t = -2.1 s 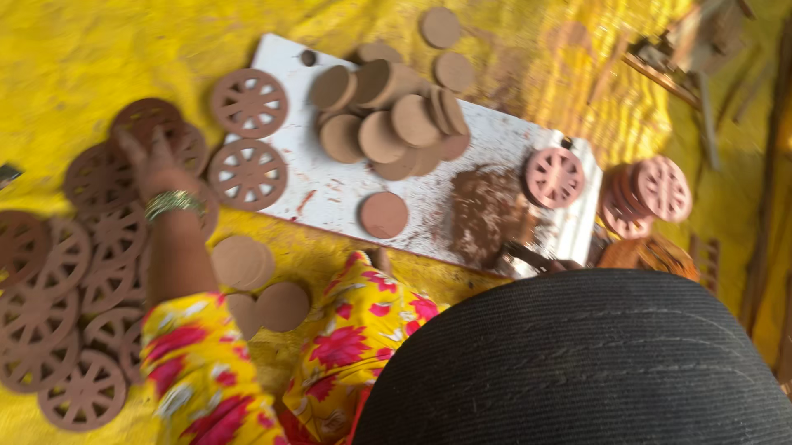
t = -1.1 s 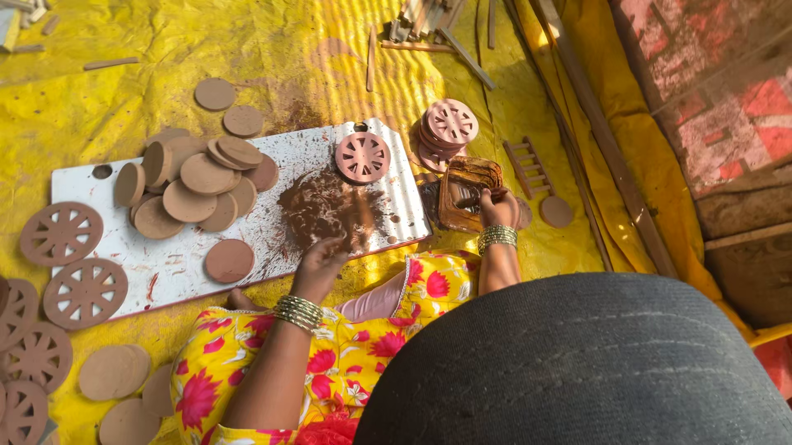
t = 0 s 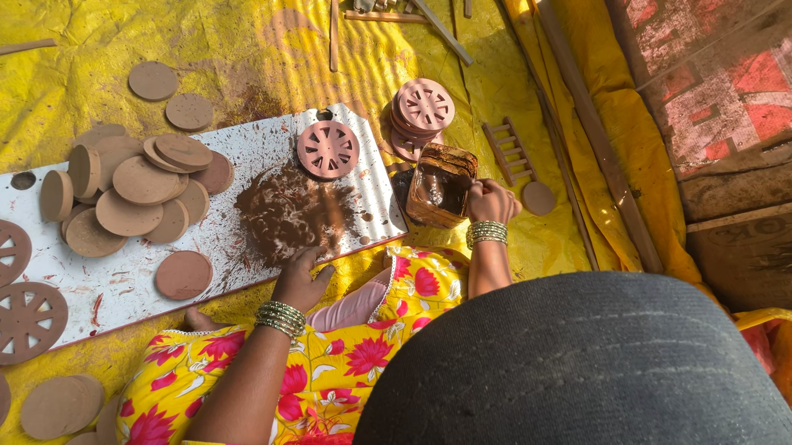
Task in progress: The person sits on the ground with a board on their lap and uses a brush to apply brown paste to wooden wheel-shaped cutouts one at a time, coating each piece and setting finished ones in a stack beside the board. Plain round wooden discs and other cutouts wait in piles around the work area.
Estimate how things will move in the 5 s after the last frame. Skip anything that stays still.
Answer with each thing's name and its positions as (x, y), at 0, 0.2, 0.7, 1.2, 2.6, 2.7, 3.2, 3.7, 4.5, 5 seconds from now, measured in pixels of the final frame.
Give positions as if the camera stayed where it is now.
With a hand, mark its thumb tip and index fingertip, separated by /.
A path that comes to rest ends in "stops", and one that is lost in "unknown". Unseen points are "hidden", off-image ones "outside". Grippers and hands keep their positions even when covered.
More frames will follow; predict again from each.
paintbrush with red handle: (470, 184) (449, 189) (444, 187) (449, 173) (450, 174) (436, 176) (432, 177) (433, 176) (439, 175) (459, 172)
small pink spoked wheel cutout: (328, 148) (328, 148) (328, 148) (328, 148) (328, 148) (328, 148) (328, 148) (320, 155) (277, 236) (313, 253)
left hand: (331, 268)/(324, 249) (331, 270)/(323, 251) (378, 310)/(375, 296) (331, 289)/(319, 284) (335, 283)/(324, 256) (332, 282)/(322, 260) (329, 193)/(321, 173) (318, 177)/(313, 173) (280, 245)/(269, 245) (317, 259)/(305, 254)
right hand: (476, 181)/(475, 183) (446, 184)/(448, 185) (441, 183)/(443, 182) (444, 169)/(447, 167) (446, 169)/(452, 172) (433, 173)/(438, 172) (427, 172)/(431, 169) (429, 177)/(429, 174) (439, 176)/(440, 178) (465, 164)/(465, 168)

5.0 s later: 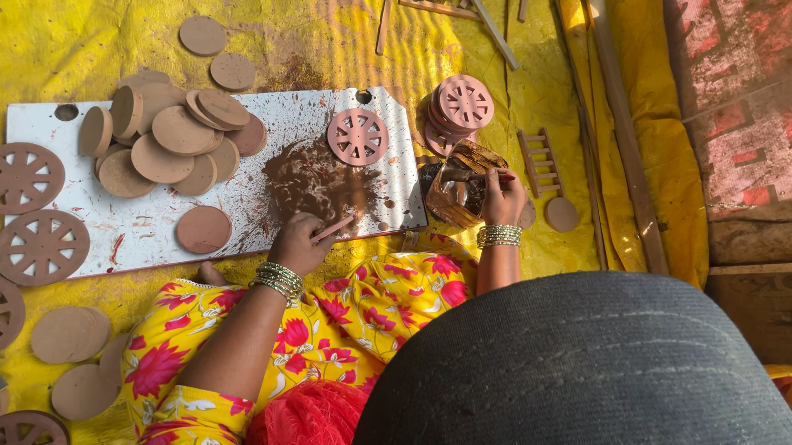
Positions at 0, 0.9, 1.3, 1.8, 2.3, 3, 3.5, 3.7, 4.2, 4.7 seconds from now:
paintbrush with red handle: (484, 176) (477, 180) (494, 190) (531, 222) (538, 227) (526, 242) (527, 245) (543, 230) (530, 235) (542, 245)
small pink spoked wheel cutout: (330, 230) (327, 228) (317, 210) (324, 211) (325, 212) (326, 211) (327, 212) (328, 212) (323, 209) (318, 202)
left hand: (330, 237)/(319, 231) (324, 236)/(315, 231) (318, 216)/(308, 216) (330, 201)/(316, 207) (336, 200)/(322, 206) (338, 202)/(324, 208) (338, 204)/(323, 210) (338, 204)/(323, 209) (330, 205)/(325, 191) (326, 205)/(322, 190)
right hand: (491, 169)/(491, 173) (484, 171)/(483, 173) (516, 188)/(513, 189) (554, 220)/(548, 217) (561, 230)/(558, 225) (528, 264)/(531, 255) (529, 261)/(531, 254) (554, 245)/(553, 239) (550, 241)/(547, 242) (562, 253)/(560, 252)

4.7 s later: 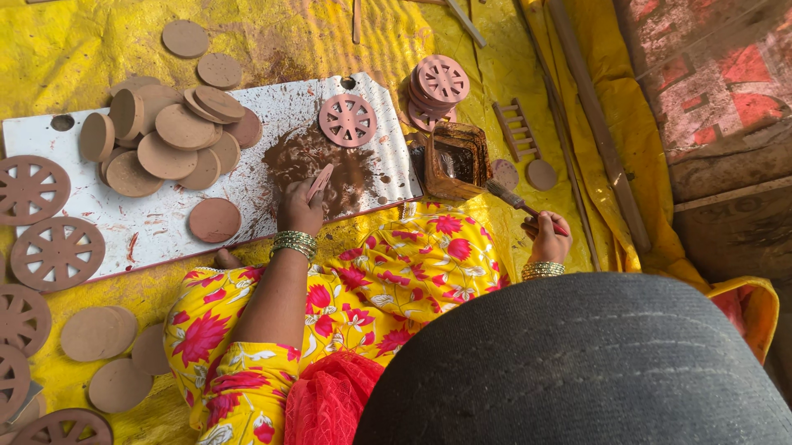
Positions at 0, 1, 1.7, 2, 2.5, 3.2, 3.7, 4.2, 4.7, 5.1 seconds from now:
paintbrush with red handle: (526, 208) (526, 180) (378, 161) (367, 166) (372, 161) (360, 176) (365, 171) (355, 184) (374, 163) (367, 169)
right hand: (545, 213)/(543, 212) (544, 184)/(540, 182) (403, 140)/(394, 148) (387, 145)/(380, 153) (392, 145)/(386, 153) (365, 174)/(366, 173) (364, 178)/(362, 172) (361, 184)/(360, 180) (371, 166)/(369, 170) (367, 166)/(366, 170)

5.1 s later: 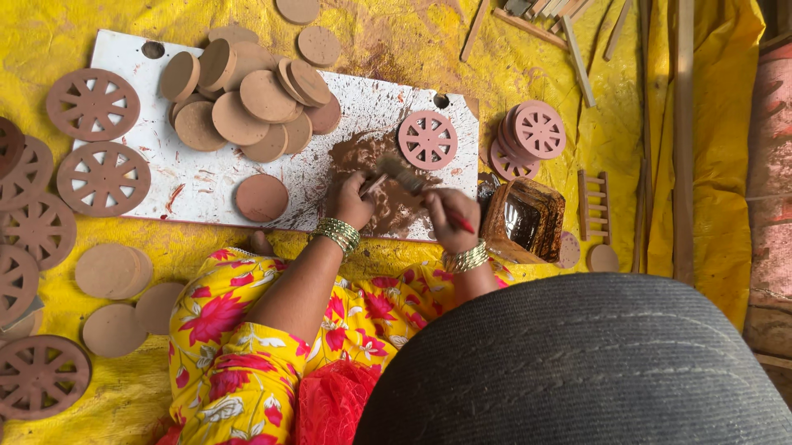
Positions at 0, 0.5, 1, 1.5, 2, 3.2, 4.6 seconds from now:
paintbrush with red handle: (424, 193) (419, 192) (421, 191) (406, 197) (429, 185) (423, 190) (410, 189)
left hand: (372, 191)/(374, 173) (369, 189)/(362, 176) (363, 187)/(361, 175) (368, 189)/(368, 175) (362, 189)/(362, 174) stops
right hand: (426, 191)/(423, 193) (421, 192)/(416, 200) (421, 194)/(419, 191) (413, 201)/(412, 202) (428, 190)/(425, 191) (423, 192)/(421, 193) (414, 195)/(415, 201)

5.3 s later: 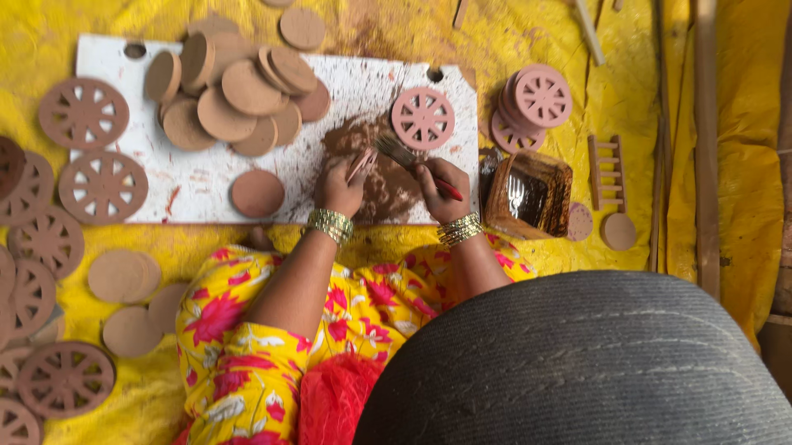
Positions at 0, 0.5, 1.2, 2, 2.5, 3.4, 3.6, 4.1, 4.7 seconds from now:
paintbrush with red handle: (418, 167) (408, 176) (421, 163) (418, 168) (411, 167) (410, 172) (397, 183) (415, 172) (405, 179)
right hand: (420, 172)/(418, 174) (416, 176)/(419, 182) (421, 166)/(418, 170) (417, 170)/(413, 174) (415, 170)/(407, 163) (404, 178)/(405, 175) (401, 189)/(400, 186) (411, 176)/(409, 170) (408, 184)/(406, 180)

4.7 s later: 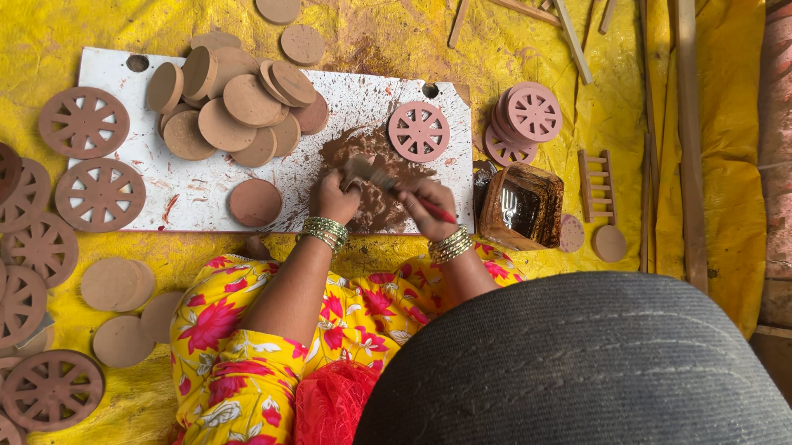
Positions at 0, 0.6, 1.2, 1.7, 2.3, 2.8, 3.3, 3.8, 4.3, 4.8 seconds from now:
paintbrush with red handle: (401, 190) (396, 188) (410, 177) (415, 178) (419, 177) (418, 176) (396, 191) (395, 191) (392, 198) (388, 195)
right hand: (404, 195)/(401, 191) (400, 195)/(398, 191) (408, 180)/(405, 175) (414, 177)/(410, 178) (415, 177)/(412, 180) (418, 177)/(414, 180) (402, 192)/(403, 195) (398, 195)/(398, 196) (396, 200)/(399, 201) (393, 200)/(391, 197)

